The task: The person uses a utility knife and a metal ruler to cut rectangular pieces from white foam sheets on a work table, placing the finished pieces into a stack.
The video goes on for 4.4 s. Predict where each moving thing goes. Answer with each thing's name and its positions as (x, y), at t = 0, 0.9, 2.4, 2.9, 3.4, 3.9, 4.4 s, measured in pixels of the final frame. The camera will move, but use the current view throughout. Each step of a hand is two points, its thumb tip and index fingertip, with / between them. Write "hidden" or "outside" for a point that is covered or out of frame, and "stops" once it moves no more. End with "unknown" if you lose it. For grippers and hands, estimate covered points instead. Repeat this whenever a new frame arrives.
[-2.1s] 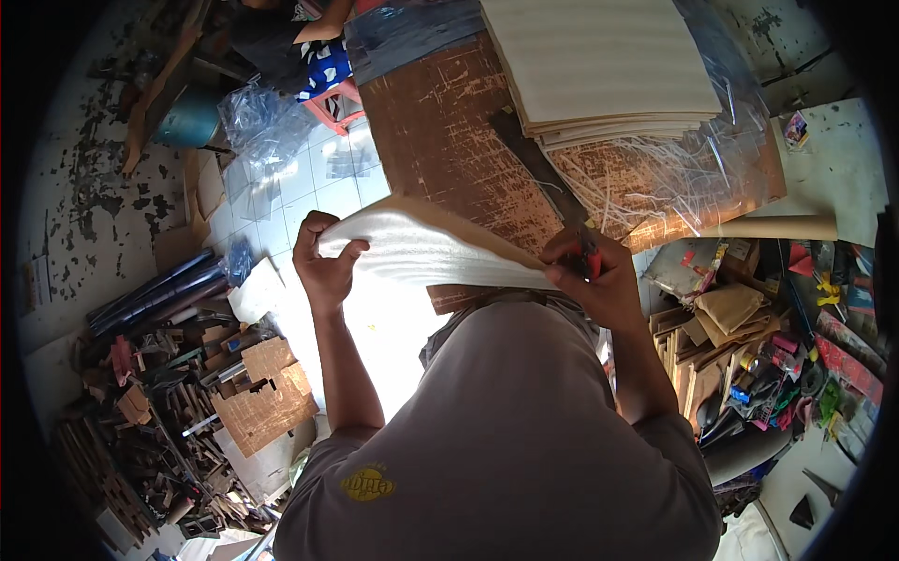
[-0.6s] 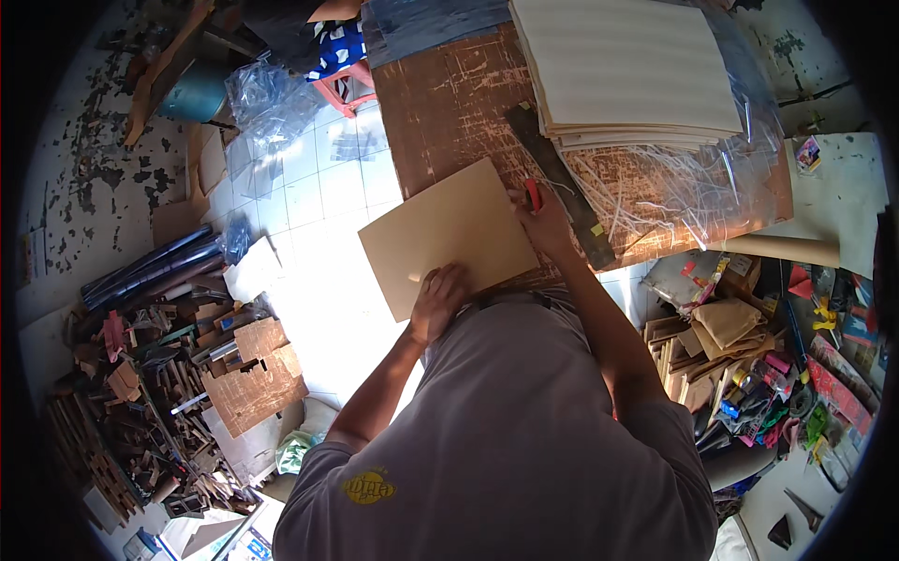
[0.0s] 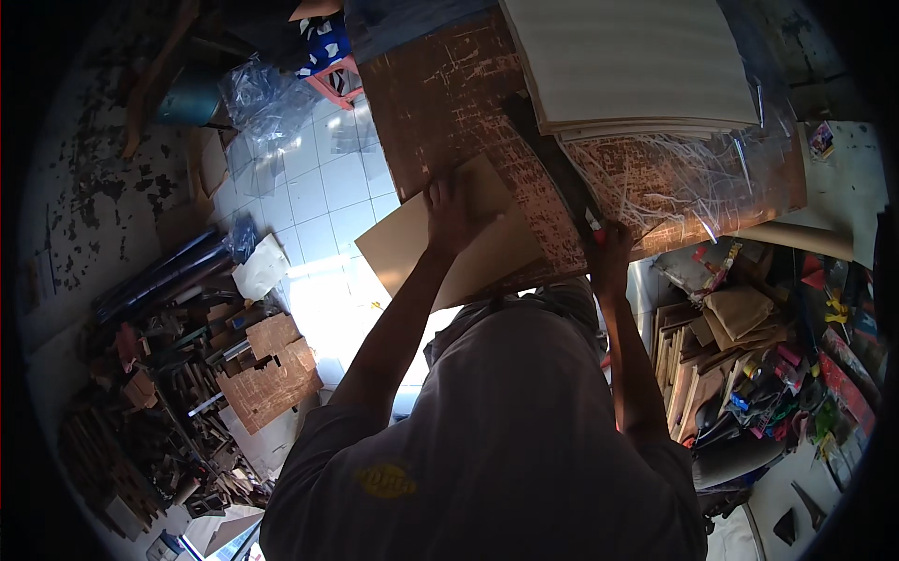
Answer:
white foam sheet with brown cardboard backing: (449, 236) (441, 247) (441, 253) (441, 252) (441, 252) (440, 249) (441, 244)
dark metal ruler: (559, 171) (501, 195) (504, 197) (502, 200) stops
red utility knife: (597, 230) (536, 256) (543, 275) (544, 273) (536, 219) (480, 169) (493, 174)
right hand: (585, 238)/(605, 222) (531, 273)/(547, 250) (541, 280)/(550, 266) (542, 280)/(551, 264) (533, 225)/(542, 223) (482, 164)/(487, 166) (494, 175)/(497, 170)

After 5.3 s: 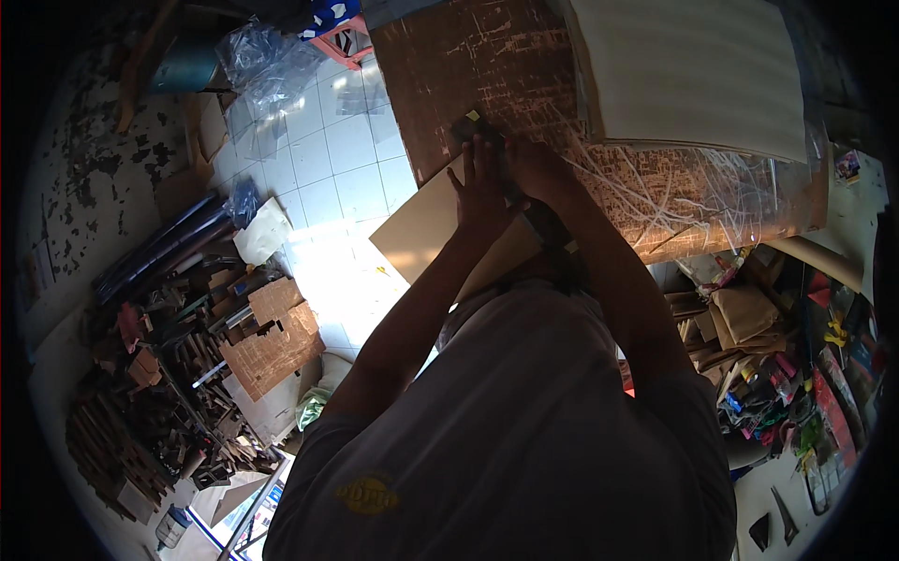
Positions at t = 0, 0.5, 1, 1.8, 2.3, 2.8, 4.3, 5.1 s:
dark metal ruler: (523, 196) (522, 192) (529, 205) (530, 229) stops
red utility knife: (508, 147) (571, 224) (594, 254) (573, 251) (568, 254) (557, 247) (559, 271) (567, 275)
left hand: (529, 207)/(492, 143) (528, 205)/(487, 144) (552, 227)/(517, 162) (544, 273)/(558, 240) (531, 277)/(550, 243) (524, 266)/(550, 242) (538, 285)/(553, 263) (552, 281)/(560, 299)
right hand: (509, 145)/(515, 152) (570, 227)/(580, 229) (609, 252)/(572, 257) (552, 285)/(579, 287) (535, 296)/(567, 291) (538, 284)/(563, 271) (557, 310)/(553, 295) (602, 239)/(588, 261)

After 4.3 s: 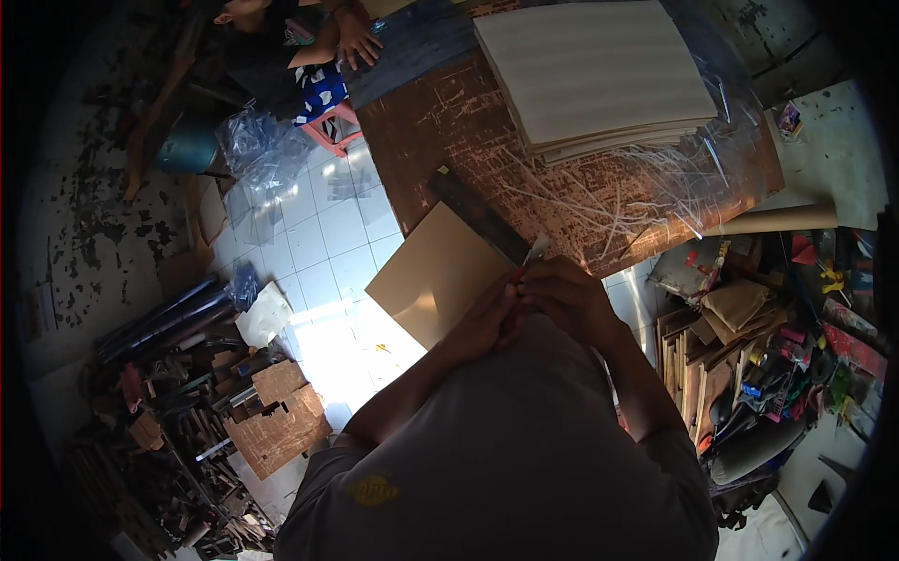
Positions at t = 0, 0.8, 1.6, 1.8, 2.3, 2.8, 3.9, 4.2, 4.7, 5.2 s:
red utility knife: (527, 269) (537, 277) (504, 258) (513, 254) (513, 255) (500, 255) (536, 248) (492, 212) (479, 196) (480, 193)
left hand: (511, 282)/(524, 271) (522, 277)/(535, 297) (494, 264)/(510, 259) (505, 268)/(513, 258) (503, 271)/(510, 261) (492, 276)/(503, 274) (489, 236)/(457, 194) (496, 243)/(455, 193) unknown
right hand: (532, 302)/(524, 286) (562, 242)/(556, 266) (627, 224)/(608, 221) (524, 270)/(528, 255) (512, 272)/(518, 261) (496, 267)/(509, 259) (533, 256)/(539, 243) (496, 217)/(493, 202) (486, 206)/(482, 190) (487, 203)/(482, 191)

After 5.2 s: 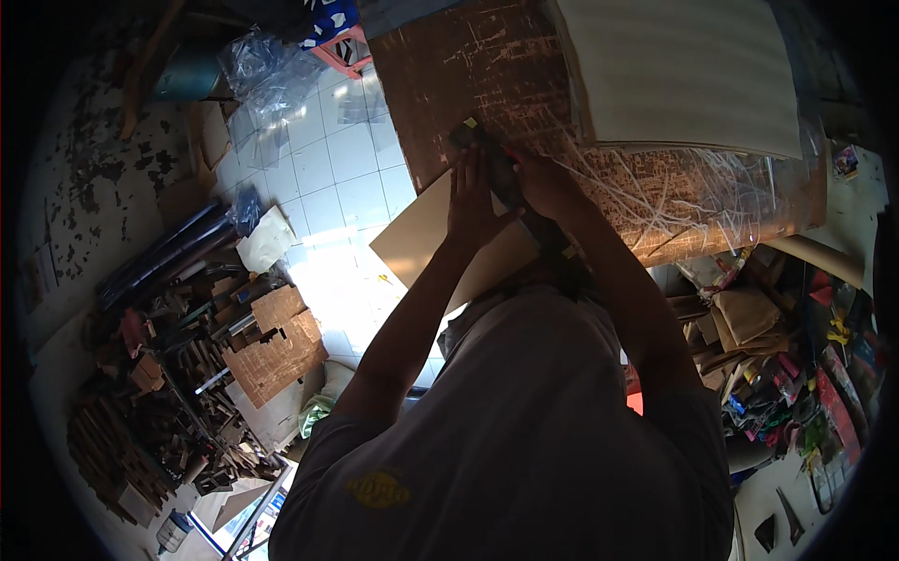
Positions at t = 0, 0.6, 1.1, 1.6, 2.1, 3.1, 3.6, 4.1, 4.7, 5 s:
white foam sheet with brown cardboard backing: (455, 237) (455, 242) (456, 242) (457, 242) (457, 242) (456, 242) (462, 235) (461, 257) (493, 277) (505, 296)
dark metal ruler: (520, 202) (525, 206) (534, 210) (534, 209) (536, 206) (549, 225) (557, 215) (602, 226) stops
red utility knife: (510, 154) (565, 227) (551, 197) (527, 182) (546, 199) (581, 253) (592, 247) (596, 242) (628, 269) (645, 274)
left hand: (521, 211)/(481, 149) (522, 210)/(481, 149) (522, 210)/(487, 153) (524, 219)/(491, 157) (525, 219)/(490, 156) (515, 214)/(482, 156) (437, 207)/(407, 189) (413, 228)/(409, 229) (435, 250)/(426, 245) (445, 270)/(437, 258)
right hand: (516, 168)/(512, 151) (571, 235)/(565, 220) (558, 204)/(557, 191) (533, 190)/(528, 171) (550, 209)/(545, 197) (578, 267)/(592, 256) (579, 263)/(604, 241) (560, 262)/(568, 238) (570, 300)/(606, 282) (571, 318)/(618, 297)

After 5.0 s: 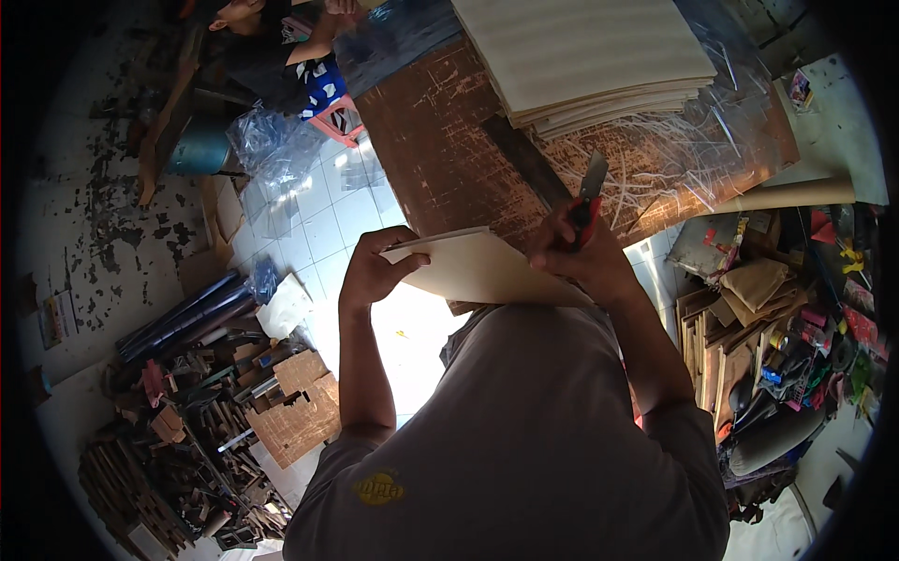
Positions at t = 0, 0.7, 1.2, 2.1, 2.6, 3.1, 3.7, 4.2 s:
white foam sheet with brown cardboard backing: (480, 269) (463, 264) (462, 263) (442, 254) (462, 226) (442, 236) (452, 256) (451, 253)
red utility knife: (587, 205) (605, 221) (605, 223) (617, 216) (598, 209) (591, 207) (553, 211) (581, 234)
left hand: (427, 259)/(420, 251) (430, 267)/(425, 257) (427, 270)/(422, 259) (399, 287)/(395, 273) (459, 310)/(475, 292) (469, 325)/(471, 298) (460, 179)/(448, 170) (496, 220)/(483, 187)
right hand: (533, 262)/(571, 233) (517, 252)/(563, 234) (527, 236)/(567, 223) (578, 228)/(582, 229) (544, 248)/(579, 238) (540, 238)/(570, 233) (534, 225)/(546, 217) (575, 244)/(590, 229)

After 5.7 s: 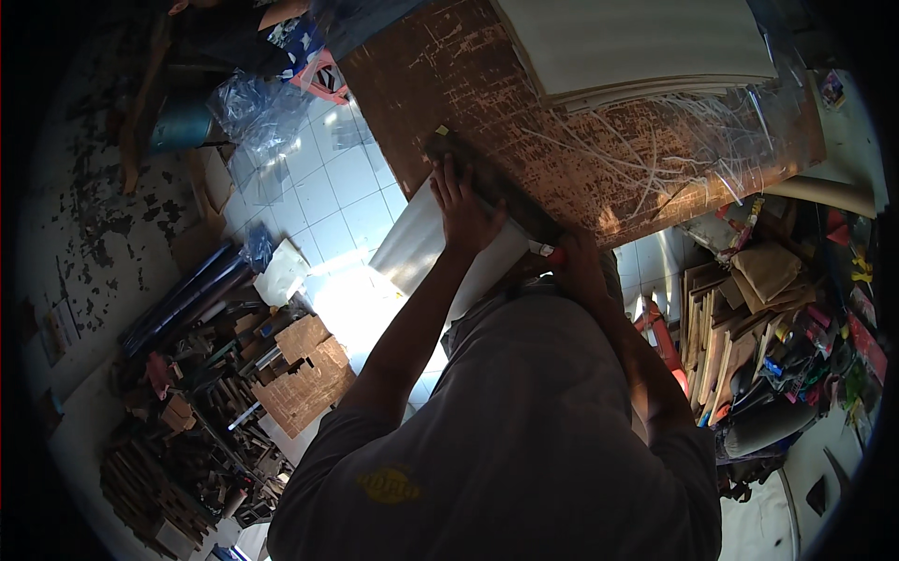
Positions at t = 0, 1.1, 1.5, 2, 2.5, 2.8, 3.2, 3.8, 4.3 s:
red utility knife: (551, 254) (515, 179) (477, 151) (476, 150) (505, 176) (524, 189) (485, 158) (482, 158) (514, 186)
left hand: (504, 201)/(467, 164) (521, 215)/(464, 160) stops
right hand: (555, 260)/(562, 241) (512, 187)/(524, 178) (475, 160)/(485, 141) (474, 157)/(479, 148) (505, 179)/(510, 167) (517, 188)/(523, 178) (484, 163)/(484, 151) (483, 164)/(484, 156) (515, 192)/(520, 182)

